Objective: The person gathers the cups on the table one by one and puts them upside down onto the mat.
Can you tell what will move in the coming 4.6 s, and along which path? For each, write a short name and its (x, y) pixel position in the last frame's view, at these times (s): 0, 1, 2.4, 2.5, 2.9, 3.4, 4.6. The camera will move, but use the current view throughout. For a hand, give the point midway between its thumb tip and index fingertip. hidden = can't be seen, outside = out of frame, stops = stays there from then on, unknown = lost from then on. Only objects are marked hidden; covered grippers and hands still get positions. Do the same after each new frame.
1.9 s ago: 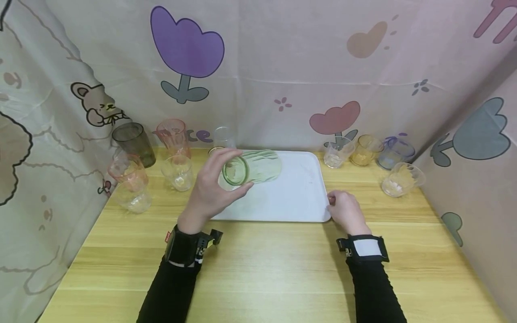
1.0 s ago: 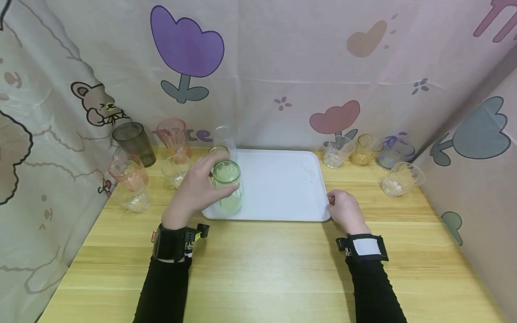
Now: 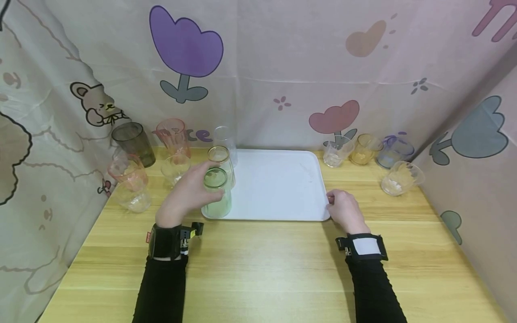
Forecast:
left hand: (223, 179) (250, 170) (267, 221) stops
right hand: (335, 202) (335, 202) (331, 201) (330, 198) (344, 168) (356, 152) (348, 149)

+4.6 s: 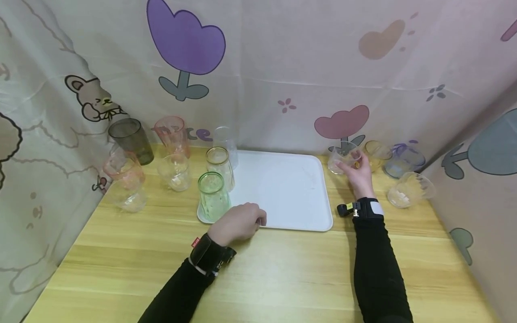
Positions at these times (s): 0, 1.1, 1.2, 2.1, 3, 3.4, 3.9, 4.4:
small clear cup: (343, 159) (339, 152) (335, 150) (293, 164) (269, 183) (269, 182) (276, 181) (276, 164)
left hand: (265, 229) (264, 230) (264, 230) (273, 205) (272, 188) (272, 186) (277, 185) (277, 164)
right hand: (355, 155) (358, 145) (355, 144) (311, 157) (277, 176) (277, 174) (304, 160) (322, 168)

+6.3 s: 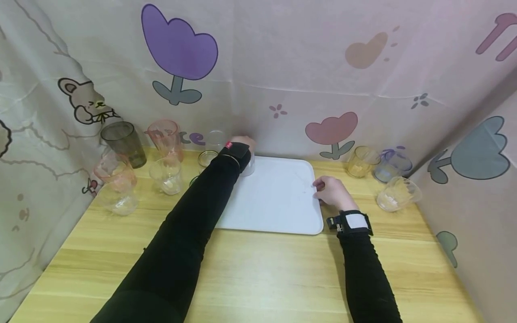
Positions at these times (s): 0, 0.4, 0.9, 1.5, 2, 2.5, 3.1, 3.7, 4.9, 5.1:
left hand: (253, 149) (256, 145) (284, 163) (293, 218) (290, 236) stops
right hand: (319, 191) (319, 192) (319, 192) (320, 189) (321, 190) (327, 177) (392, 161) (428, 186) (410, 192) (410, 189)

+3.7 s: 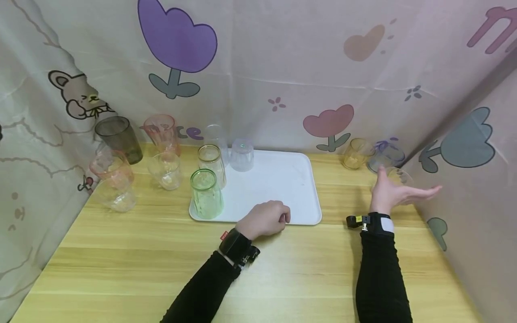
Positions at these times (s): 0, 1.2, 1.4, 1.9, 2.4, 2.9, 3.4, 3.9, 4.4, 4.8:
clear cup with handle: (397, 181) (395, 184) (395, 183) (388, 168) (362, 156) (325, 160) (298, 169) (282, 174) (284, 175) (277, 169)
left hand: (288, 227) (288, 227) (288, 227) (288, 227) (286, 227) (286, 225) (284, 202) (281, 182) (285, 181) (281, 174)
right hand: (421, 176) (404, 182) (404, 180) (404, 166) (383, 152) (341, 153) (313, 162) (297, 168) (294, 170) (302, 164)

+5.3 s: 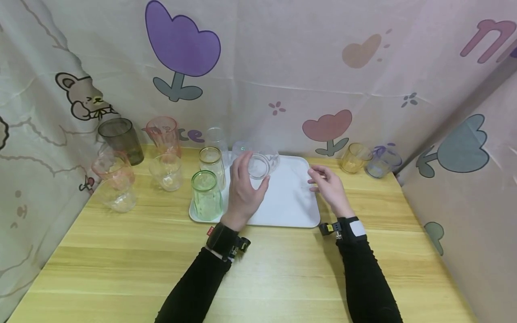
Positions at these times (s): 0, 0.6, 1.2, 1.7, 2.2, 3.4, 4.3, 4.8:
clear cup with handle: (263, 163) (253, 168) (250, 171) (247, 174) (244, 174) (239, 176) stops
left hand: (264, 165) (257, 164) (252, 168) (249, 171) (246, 171) (275, 184) (284, 226) (284, 228)
right hand: (315, 168) (313, 178) (313, 181) unknown

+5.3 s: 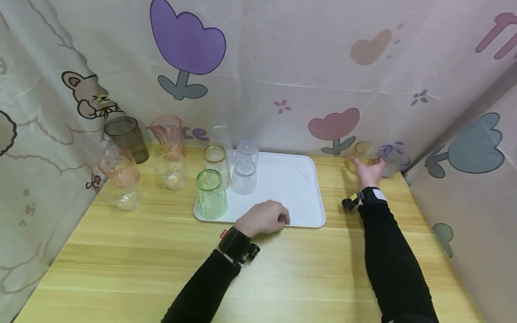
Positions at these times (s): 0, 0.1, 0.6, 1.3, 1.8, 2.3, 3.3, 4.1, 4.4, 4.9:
amber translucent cup: (363, 156) (363, 156) (363, 156) (354, 150) (320, 155) (295, 169) (281, 175) (256, 195) (253, 199) (250, 200)
left hand: (289, 228) (289, 228) (289, 228) (291, 222) (291, 184) (291, 177) (284, 178) (261, 190) (259, 198) (256, 198)
right hand: (375, 156) (374, 156) (374, 156) (367, 148) (334, 149) (308, 159) (305, 163) (327, 181) (324, 190) (326, 194)

